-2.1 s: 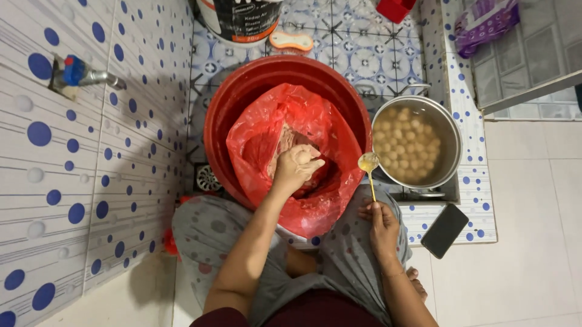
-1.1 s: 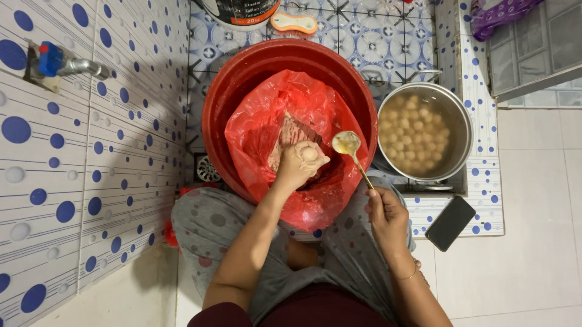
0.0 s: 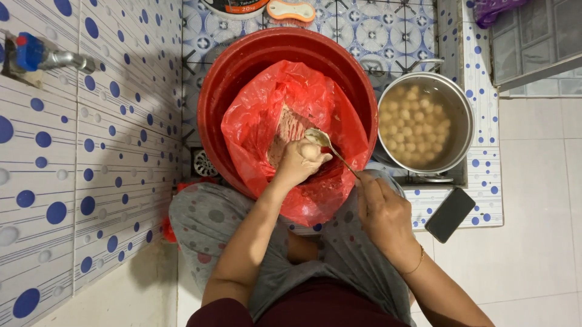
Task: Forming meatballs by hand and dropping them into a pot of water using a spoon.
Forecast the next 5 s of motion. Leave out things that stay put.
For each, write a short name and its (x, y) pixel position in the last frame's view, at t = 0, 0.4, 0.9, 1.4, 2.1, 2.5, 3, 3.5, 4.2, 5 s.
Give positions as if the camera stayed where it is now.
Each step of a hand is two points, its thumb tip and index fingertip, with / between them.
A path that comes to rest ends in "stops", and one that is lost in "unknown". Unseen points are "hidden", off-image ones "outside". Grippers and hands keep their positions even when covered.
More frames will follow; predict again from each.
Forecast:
gold metal spoon: (334, 152) (331, 159) (422, 168) (451, 148) (337, 181) (333, 168) (323, 177) (361, 150) (381, 155) (380, 154)
beige meat paste: (291, 136) (292, 135) (294, 136) (299, 135) (307, 138) (300, 135) (299, 141) (295, 132) (296, 135) (294, 137)
left hand: (326, 159)/(316, 156) (313, 155)/(312, 153) (308, 156)/(306, 155) (310, 156)/(304, 160) (329, 159)/(335, 151) (307, 145)/(312, 151) (286, 131)/(303, 140) (297, 133)/(297, 134) (325, 149)/(318, 151) (321, 152)/(316, 155)
right hand: (359, 180)/(357, 175) (347, 184)/(345, 177) (434, 173)/(432, 175) (464, 169)/(462, 168) (358, 189)/(351, 193) (360, 183)/(354, 180) (346, 197)/(337, 186) (384, 178)/(379, 172) (394, 184)/(390, 179) (394, 183)/(390, 178)

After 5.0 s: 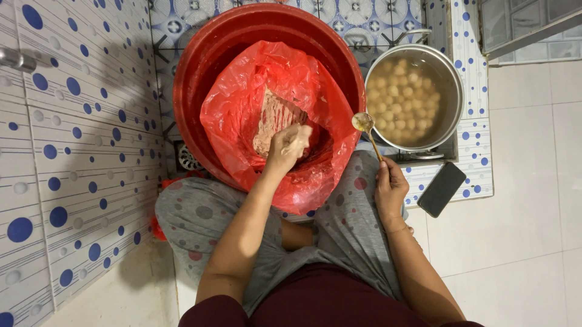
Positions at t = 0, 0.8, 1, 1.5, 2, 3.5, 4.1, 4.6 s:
gold metal spoon: (369, 134) (369, 134) (369, 134) (370, 135) (345, 134) (442, 101) (358, 135) (339, 188)
beige meat paste: (277, 123) (277, 123) (277, 123) (276, 122) (276, 125) (281, 121) (289, 119) (295, 127)
beige meatball: hidden hidden hidden (297, 138) (296, 140) (434, 89) hidden hidden
left hand: (308, 137)/(302, 140) (313, 135)/(308, 144) (323, 145)/(318, 132) (315, 144)/(306, 144) (317, 147)/(310, 133) (294, 144)/(294, 144) (315, 138)/(304, 137) (310, 156)/(302, 143)
right hand: (385, 163)/(380, 158) (385, 163)/(380, 159) (384, 163)/(380, 159) (385, 163)/(381, 158) (368, 161)/(363, 155) (451, 118)/(447, 116) (380, 160)/(375, 167) (363, 214)/(354, 206)

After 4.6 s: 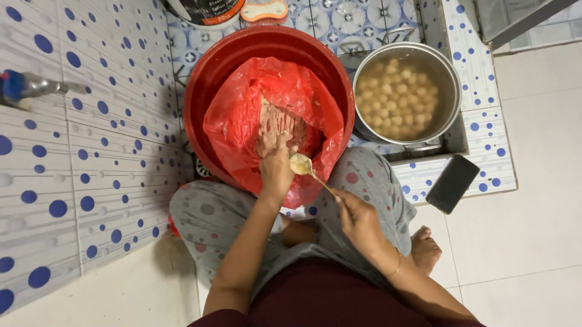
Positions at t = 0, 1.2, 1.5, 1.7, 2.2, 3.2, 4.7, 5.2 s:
gold metal spoon: (314, 176) (352, 154) (351, 148) (351, 145) (351, 145) (352, 147) (345, 144) (343, 144)
left hand: (294, 152)/(287, 141) (289, 147)/(284, 149) (281, 145)/(276, 146) (280, 148)/(266, 139) (287, 165)/(261, 137) (286, 160)/(283, 166) (290, 120)/(275, 103) (286, 113)/(283, 101)
right hand: (337, 200)/(329, 193) (372, 181)/(367, 169) (370, 174)/(365, 164) (370, 173)/(365, 163) (368, 171)/(364, 161) (371, 173)/(366, 162) (363, 172)/(359, 163) (361, 172)/(357, 162)

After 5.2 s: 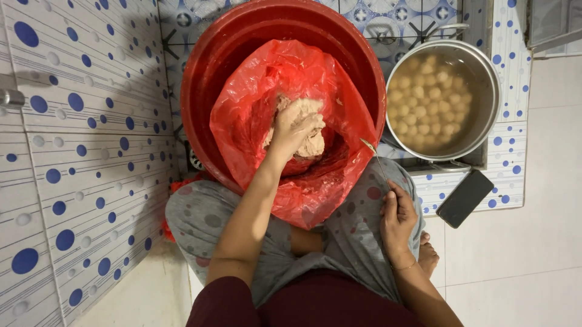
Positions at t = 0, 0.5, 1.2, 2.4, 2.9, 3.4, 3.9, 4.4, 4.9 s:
gold metal spoon: (376, 157) (377, 157) (377, 158) (380, 159) (386, 156) (385, 150) (365, 129) (340, 124) (353, 150)
beige meat paste: (300, 129) (302, 115) (302, 107) (298, 117) (299, 117) (292, 118) (294, 119) (291, 120) (289, 118)
beige meatball: hidden hidden hidden (313, 115) (317, 115) (316, 113) (317, 120) (308, 119) (335, 132)
left hand: (319, 119)/(317, 103) (331, 122)/(315, 116) (328, 103)/(321, 96) (332, 121)/(323, 127) (346, 121)/(341, 111) (349, 126)/(330, 125) (343, 132)/(338, 113) (337, 125)/(327, 128) (315, 134)/(315, 130)
right hand: (394, 192)/(390, 181) (394, 191)/(390, 179) (394, 191)/(390, 179) (396, 192)/(392, 181) (400, 189)/(394, 178) (398, 184)/(393, 175) (392, 165)/(388, 155) (368, 161)/(362, 149) (380, 171)/(374, 166)

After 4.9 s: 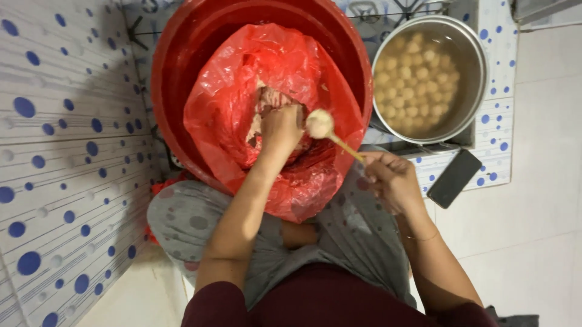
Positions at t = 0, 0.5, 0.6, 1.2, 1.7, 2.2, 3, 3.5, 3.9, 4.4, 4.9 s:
gold metal spoon: (338, 142) (438, 84) (436, 84) (334, 141) (339, 144) (359, 133) (363, 127) stops
beige meat paste: (271, 111) (274, 106) (275, 105) (287, 115) (284, 110) (276, 110) (278, 113) (275, 113) stops
beige meatball: (318, 124) (428, 74) (417, 84) stops
left hand: (299, 126)/(299, 122) (296, 117)/(294, 120) (296, 116)/(294, 121) (313, 113)/(292, 114) (335, 125)/(325, 121) (287, 99)/(280, 95) (312, 113)/(301, 109) (312, 117)/(294, 124) (316, 121)/(307, 116) (318, 116)/(312, 120) (309, 126)/(296, 126)
right hand: (367, 162)/(361, 157) (450, 107)/(446, 103) (448, 108)/(445, 103) (359, 160)/(354, 160) (360, 147)/(350, 147) (382, 159)/(375, 153) (381, 155)/(375, 148) stops

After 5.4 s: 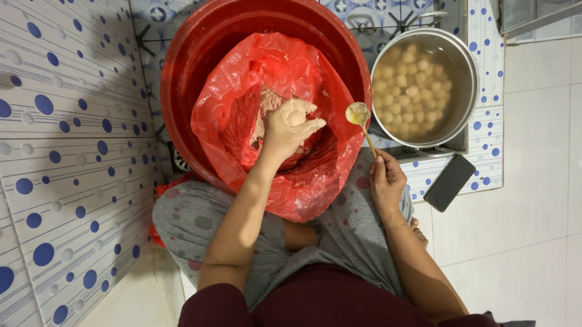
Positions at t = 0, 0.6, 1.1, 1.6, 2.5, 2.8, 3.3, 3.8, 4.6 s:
gold metal spoon: (365, 130) (367, 131) (341, 126) (321, 126) (423, 81) (418, 65) (375, 104) (340, 176) (356, 173)
beige meat paste: (279, 113) (275, 112) (276, 114) (274, 113) (278, 113) (279, 109) (283, 113) (298, 136) (297, 153)
beige meatball: (296, 118) (294, 117) (298, 120) (290, 121) (410, 65) (402, 61) hidden hidden hidden
left hand: (327, 125)/(316, 110) (320, 126)/(305, 127) (323, 132)/(310, 121) (318, 127)/(307, 129) (294, 126)/(295, 123) (295, 127)/(294, 127) (309, 120)/(298, 125) (328, 158)/(338, 151) (280, 128)/(297, 137)
right hand: (381, 157)/(375, 149) (384, 159)/(378, 151) (366, 158)/(359, 147) (349, 159)/(341, 147) (433, 100)/(428, 99) (427, 87)/(426, 84) (402, 127)/(395, 138) (368, 183)/(360, 183) (380, 203)/(372, 198)

